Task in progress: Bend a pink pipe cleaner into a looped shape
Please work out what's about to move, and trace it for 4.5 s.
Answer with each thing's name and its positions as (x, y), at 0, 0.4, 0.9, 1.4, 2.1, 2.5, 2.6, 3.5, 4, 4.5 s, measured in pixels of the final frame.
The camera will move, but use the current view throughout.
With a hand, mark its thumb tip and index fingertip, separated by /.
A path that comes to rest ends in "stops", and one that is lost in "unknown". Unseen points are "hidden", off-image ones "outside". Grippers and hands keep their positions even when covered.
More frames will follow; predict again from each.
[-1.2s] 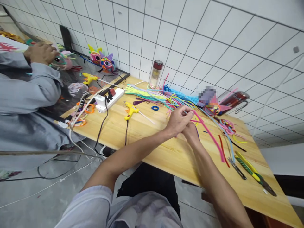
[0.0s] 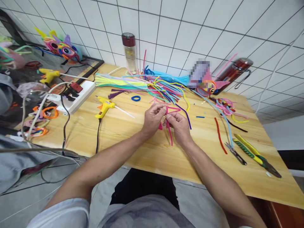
right hand: (164, 114)/(166, 119) (166, 114)/(169, 113) (169, 114)/(171, 114) (169, 113)/(171, 114) (170, 115)/(171, 115) (169, 116)/(170, 116) (168, 117)/(170, 116) (170, 117)/(170, 118) stops

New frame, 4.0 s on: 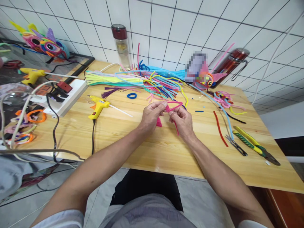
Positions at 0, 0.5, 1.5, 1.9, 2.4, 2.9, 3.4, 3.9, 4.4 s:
long pink pipe cleaner: (171, 108) (171, 107) (170, 107) (171, 107) (176, 110) (173, 107) (174, 111) (174, 113) (175, 114)
left hand: (168, 102)/(166, 105) (166, 97)/(165, 104) (169, 101)/(164, 105) (166, 105)/(166, 101) (170, 110)/(172, 113) (171, 109)/(168, 109) (175, 115)/(171, 113) (172, 116)/(171, 116) (172, 115)/(170, 115)
right hand: (169, 113)/(170, 114) (170, 112)/(172, 114) (169, 113)/(170, 115) (172, 113)/(173, 115) (172, 112)/(174, 114) (180, 103)/(179, 107) (173, 107)/(174, 109) (174, 107)/(178, 109) (174, 105)/(179, 109)

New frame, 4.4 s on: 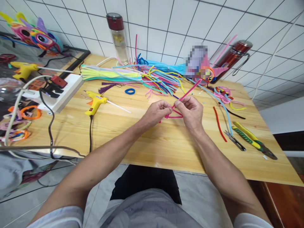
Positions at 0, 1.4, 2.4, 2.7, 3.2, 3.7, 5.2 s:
long pink pipe cleaner: (174, 110) (172, 105) (170, 104) (168, 103) stops
left hand: (171, 110)/(170, 111) (165, 99)/(163, 101) (166, 100)/(163, 100) (164, 98)/(162, 100) (165, 98)/(163, 100) (169, 97)/(165, 101) (168, 96)/(163, 100)
right hand: (173, 100)/(179, 104) (174, 105)/(172, 106) (168, 104)/(167, 110) (164, 107)/(167, 112) (165, 108)/(168, 111) (168, 108)/(169, 110) (170, 104)/(170, 109)

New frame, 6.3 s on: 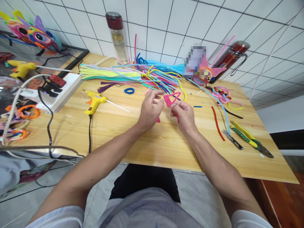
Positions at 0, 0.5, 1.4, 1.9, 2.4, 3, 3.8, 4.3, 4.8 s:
long pink pipe cleaner: (171, 100) (172, 105) (174, 109) (174, 112) (173, 111) (167, 106) (166, 105) (166, 106) (165, 102)
left hand: (165, 102)/(166, 96) (167, 105)/(171, 105) (174, 108)/(170, 110) (174, 109)/(170, 111) (174, 108)/(169, 110) (171, 101)/(167, 104) (166, 99)/(166, 103) (170, 99)/(166, 104) (164, 92)/(163, 100)
right hand: (170, 106)/(172, 109) (169, 104)/(171, 109) (173, 101)/(175, 103) (175, 99)/(177, 103) (174, 99)/(177, 103) (168, 109)/(165, 109) (169, 109)/(165, 108) (168, 109)/(165, 109) (169, 103)/(172, 105)

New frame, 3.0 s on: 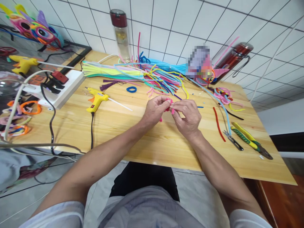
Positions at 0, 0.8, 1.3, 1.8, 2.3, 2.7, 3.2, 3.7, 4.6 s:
left hand: (174, 101)/(170, 104) (169, 98)/(169, 102) (173, 99)/(168, 104) (167, 92)/(166, 99) (168, 92)/(167, 99) (169, 93)/(168, 99) (174, 100)/(169, 103) (171, 95)/(167, 100) (170, 94)/(167, 95)
right hand: (170, 109)/(168, 109) (171, 109)/(168, 107) (170, 108)/(167, 108) (172, 103)/(175, 104) (166, 107)/(169, 108) (169, 107)/(171, 106) (170, 105)/(172, 107) (171, 105)/(174, 109) (176, 103)/(177, 106)

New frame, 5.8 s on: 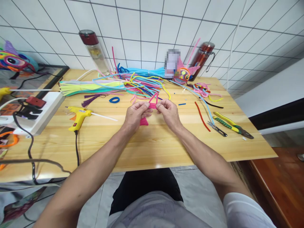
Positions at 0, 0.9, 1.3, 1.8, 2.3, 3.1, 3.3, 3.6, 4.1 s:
long pink pipe cleaner: (153, 103) (153, 104) (154, 103) (153, 105) (153, 107) (152, 109) (153, 113) (151, 111) (151, 107)
left hand: (153, 103)/(148, 106) (149, 102)/(148, 103) (152, 111)/(156, 106) (153, 107)/(152, 109) (156, 109)/(153, 110) (155, 108)/(151, 111) (157, 108)/(152, 111) (154, 108)/(151, 110) (153, 104)/(150, 107)
right hand: (156, 105)/(158, 107) (156, 106)/(157, 108) (156, 106)/(158, 108) (156, 104)/(157, 103) (152, 106)/(155, 104) (150, 107)/(153, 105) (150, 106)/(154, 107) (151, 109)/(152, 110) (151, 106)/(155, 106)

